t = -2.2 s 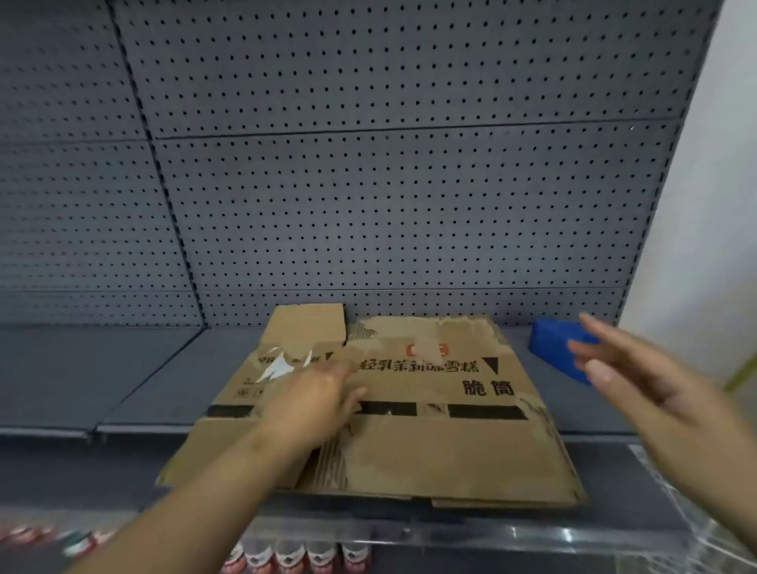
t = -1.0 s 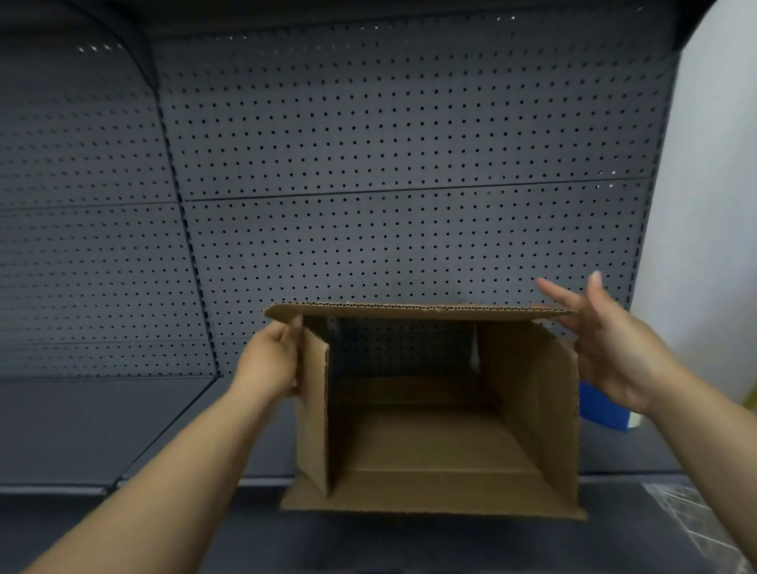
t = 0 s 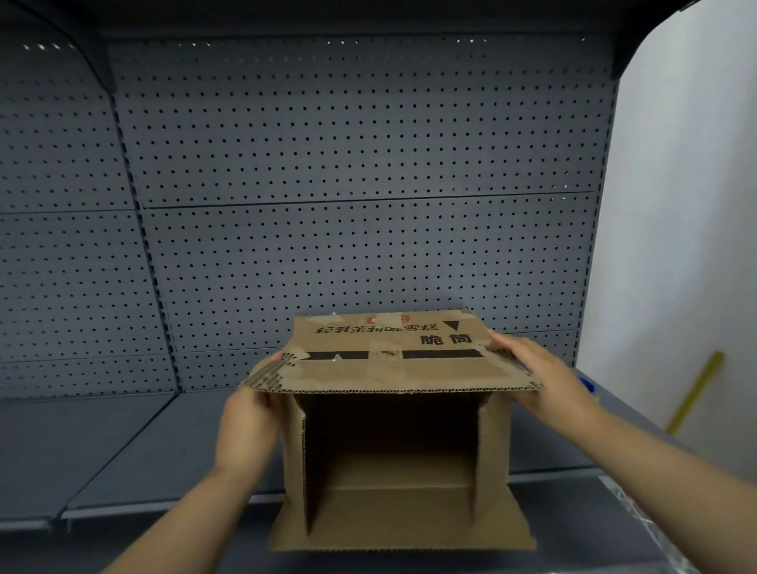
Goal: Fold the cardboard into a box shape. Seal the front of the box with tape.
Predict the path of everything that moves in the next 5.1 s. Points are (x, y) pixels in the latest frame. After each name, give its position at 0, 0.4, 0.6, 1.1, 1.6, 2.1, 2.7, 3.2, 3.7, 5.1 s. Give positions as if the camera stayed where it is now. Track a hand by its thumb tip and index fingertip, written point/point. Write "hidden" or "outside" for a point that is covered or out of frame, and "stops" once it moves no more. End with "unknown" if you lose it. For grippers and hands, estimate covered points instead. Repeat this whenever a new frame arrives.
brown cardboard box: (399, 424) (390, 417) (390, 419) (393, 413) (388, 397) (389, 392) (393, 395) (394, 396) (408, 403) (395, 404)
blue tape dispenser: (587, 385) (587, 385) (587, 385) (587, 385) (587, 385) (587, 385) (536, 382) (528, 314) (447, 304) (519, 504)
left hand: (272, 383)/(287, 351) (267, 420)/(282, 349) (284, 467)/(300, 382) (332, 411)/(323, 359) (327, 418)/(313, 364) (397, 446)/(386, 365) (399, 436)/(387, 363) (402, 437)/(387, 360) (411, 460)/(372, 373) (274, 433)/(298, 445)
right hand: (498, 386)/(483, 331) (466, 390)/(445, 370) (498, 448)/(468, 353) (442, 471)/(436, 386) (439, 468)/(433, 351) (431, 409)/(442, 348) (545, 397)/(544, 371) (537, 327)/(539, 292) (477, 326)/(453, 263) (576, 558)/(533, 474)

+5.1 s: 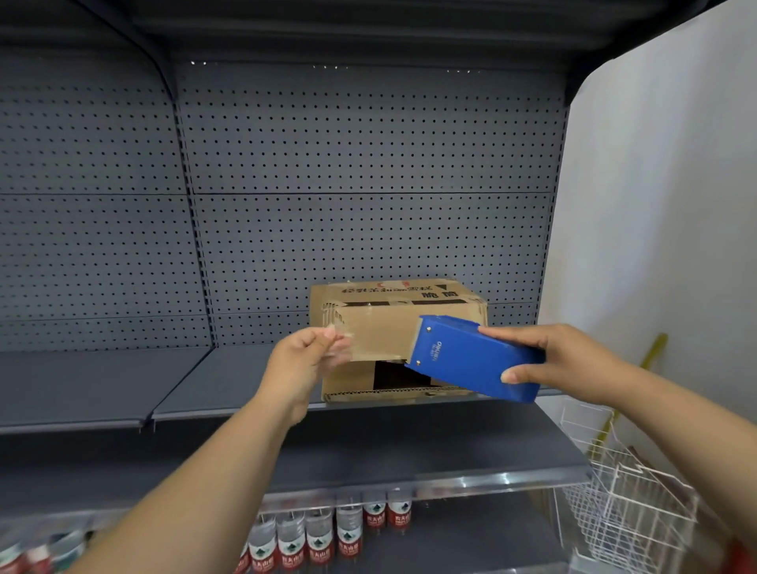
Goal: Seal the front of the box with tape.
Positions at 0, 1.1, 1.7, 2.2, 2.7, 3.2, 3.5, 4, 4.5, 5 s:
blue tape dispenser: (473, 357) (451, 359) (426, 357) (408, 360) (405, 359) (404, 356) (404, 357) (404, 358) (408, 358) (429, 358)
left hand: (333, 327)/(346, 337) (355, 355)/(365, 352) (337, 349)/(346, 348) (314, 355)/(323, 352) (316, 350)/(317, 346) (319, 346)/(321, 340) (319, 346)/(317, 345) (334, 332)/(323, 333) (347, 332)/(330, 326) (345, 332)/(330, 325)
right hand: (501, 380)/(478, 330) (464, 364)/(450, 328) (436, 361)/(425, 326) (419, 364)/(408, 329) (413, 362)/(404, 327) (413, 359)/(404, 325) (411, 360)/(401, 325) (409, 360)/(398, 325) (414, 357)/(403, 323) (437, 355)/(423, 321)

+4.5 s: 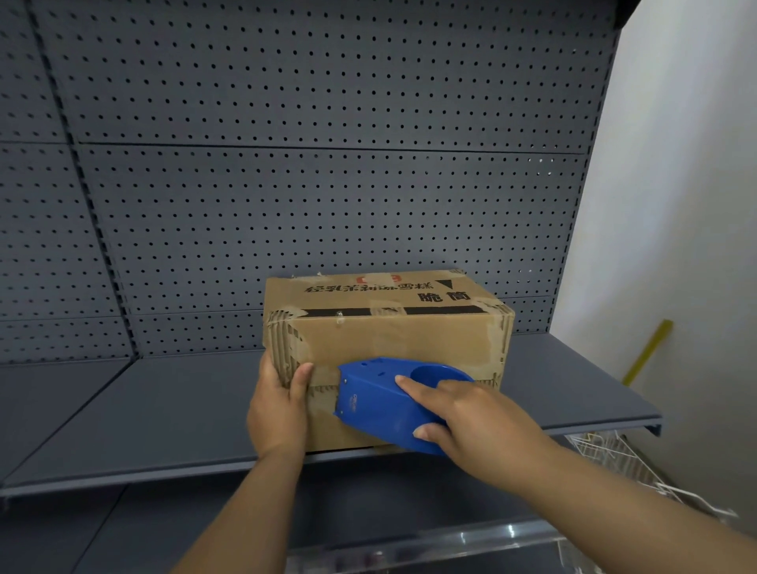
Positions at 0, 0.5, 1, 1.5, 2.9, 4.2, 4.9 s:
blue tape dispenser: (395, 402) (427, 400) (466, 394) (446, 386) (478, 392) (538, 380) (582, 382)
left hand: (305, 357)/(281, 344) (302, 357)/(281, 343) (300, 356)/(273, 340) (349, 356)/(296, 319) (388, 370)/(388, 323) stops
right hand: (406, 410)/(388, 352) (442, 405)/(420, 347) (479, 397)/(458, 340) (456, 396)/(430, 338) (492, 402)/(466, 346) (561, 413)/(520, 369) (612, 445)/(578, 363)

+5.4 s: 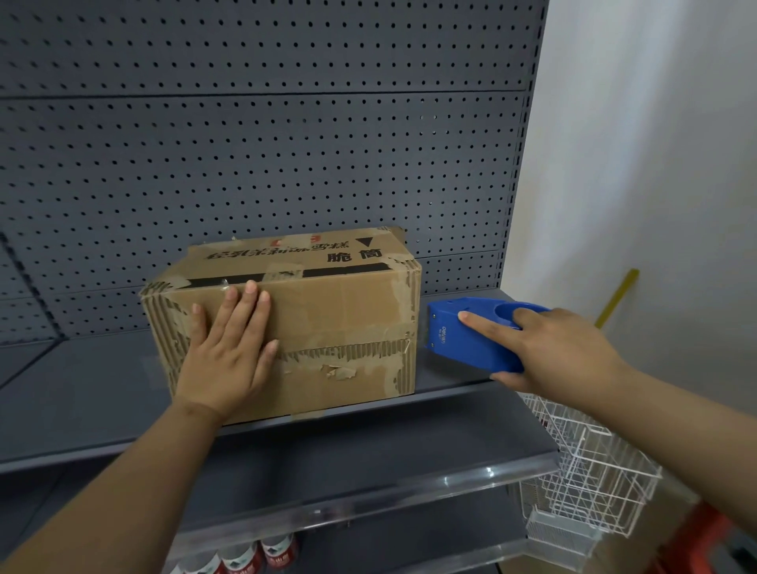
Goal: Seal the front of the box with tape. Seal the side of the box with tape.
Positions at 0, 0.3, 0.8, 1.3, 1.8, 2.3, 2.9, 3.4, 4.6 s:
blue tape dispenser: (483, 336) (474, 335) (461, 330) (457, 332) (481, 251) (472, 231) (484, 247) (478, 226) outside
left hand: (276, 331)/(257, 281) (207, 336)/(130, 323) (171, 342)/(184, 346) (171, 339)/(186, 346) (170, 342)/(199, 345) (141, 328)/(174, 344) (415, 360)/(395, 352) (433, 371)/(396, 351) outside
right hand: (512, 400)/(477, 322) (490, 390)/(459, 313) (465, 349)/(440, 286) (473, 349)/(448, 290) (479, 275)/(482, 203) (466, 264)/(489, 188) (479, 277)/(501, 202) (472, 259)/(500, 175) outside

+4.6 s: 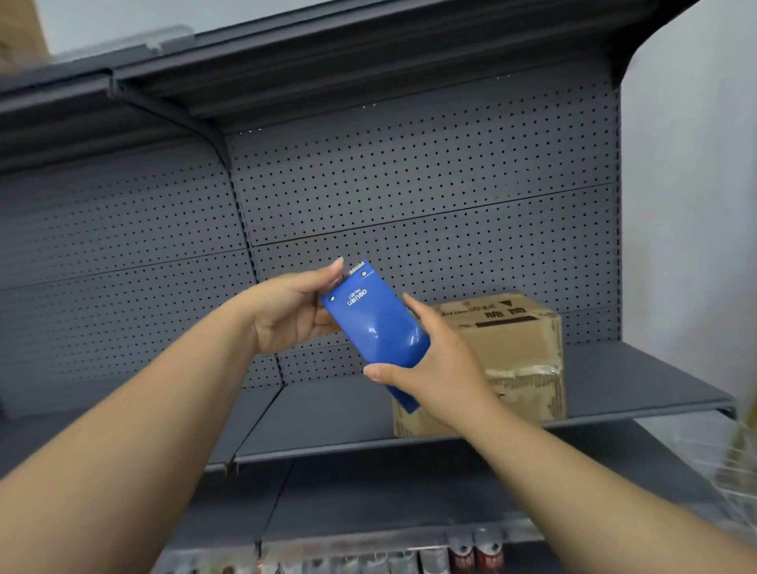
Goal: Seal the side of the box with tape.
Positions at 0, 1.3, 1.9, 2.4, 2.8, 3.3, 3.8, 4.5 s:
brown cardboard box: (491, 361) (491, 361) (454, 351) (434, 356) (427, 357) (434, 355) (436, 355) (446, 350)
blue tape dispenser: (378, 331) (415, 406) (403, 407) (397, 411) (397, 418) (397, 427) (397, 464) (409, 456)
left hand: (348, 267)/(368, 288) (393, 300)/(392, 313) (388, 324)/(375, 336) (394, 331)/(386, 338) (398, 328)/(384, 344) (403, 339)/(404, 325) (396, 337)/(399, 338) (374, 331)/(388, 343)
right hand: (364, 368)/(400, 289) (396, 387)/(405, 379) (385, 384)/(395, 384) (383, 389)/(395, 391) (386, 396)/(401, 396) (384, 413)/(407, 402) (385, 442)/(393, 440) (396, 427)/(403, 431)

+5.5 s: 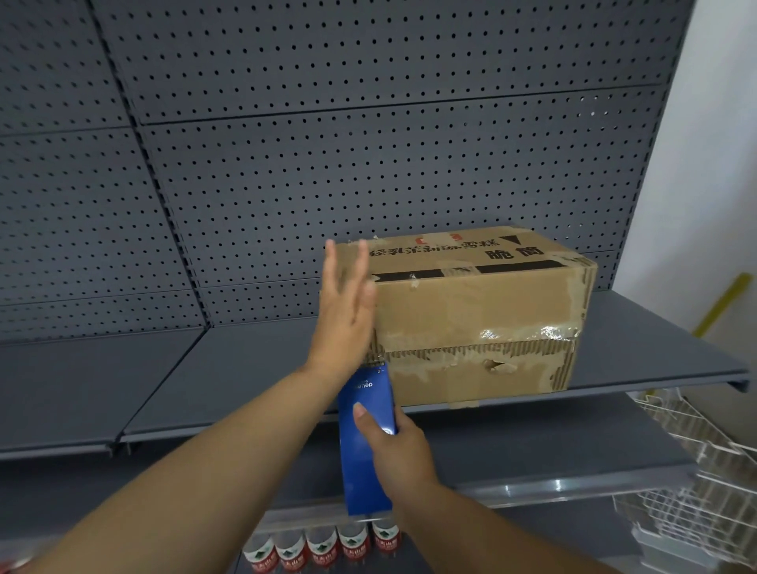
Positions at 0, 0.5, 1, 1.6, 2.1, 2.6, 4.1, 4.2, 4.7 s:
brown cardboard box: (470, 316) (453, 299) (448, 285) (448, 279) (449, 274) (449, 277) (445, 276) (443, 275) (451, 268)
blue tape dispenser: (367, 436) (362, 397) (354, 427) (365, 428) (350, 428) (353, 428) (346, 424) (348, 425) (365, 419)
left hand: (373, 279)/(359, 237) (410, 273)/(393, 215) (404, 251)/(390, 198) (401, 243)/(385, 190) (369, 241)/(357, 196) (365, 240)/(368, 206) (386, 271)/(361, 220) (383, 260)/(361, 219) (403, 264)/(361, 217)
right hand: (353, 401)/(365, 396) (351, 364)/(363, 361) (341, 399)/(374, 387) (354, 400)/(367, 402) (332, 397)/(362, 395) (341, 398)/(365, 393) (332, 390)/(363, 385) (332, 391)/(357, 387) (345, 393)/(362, 386)

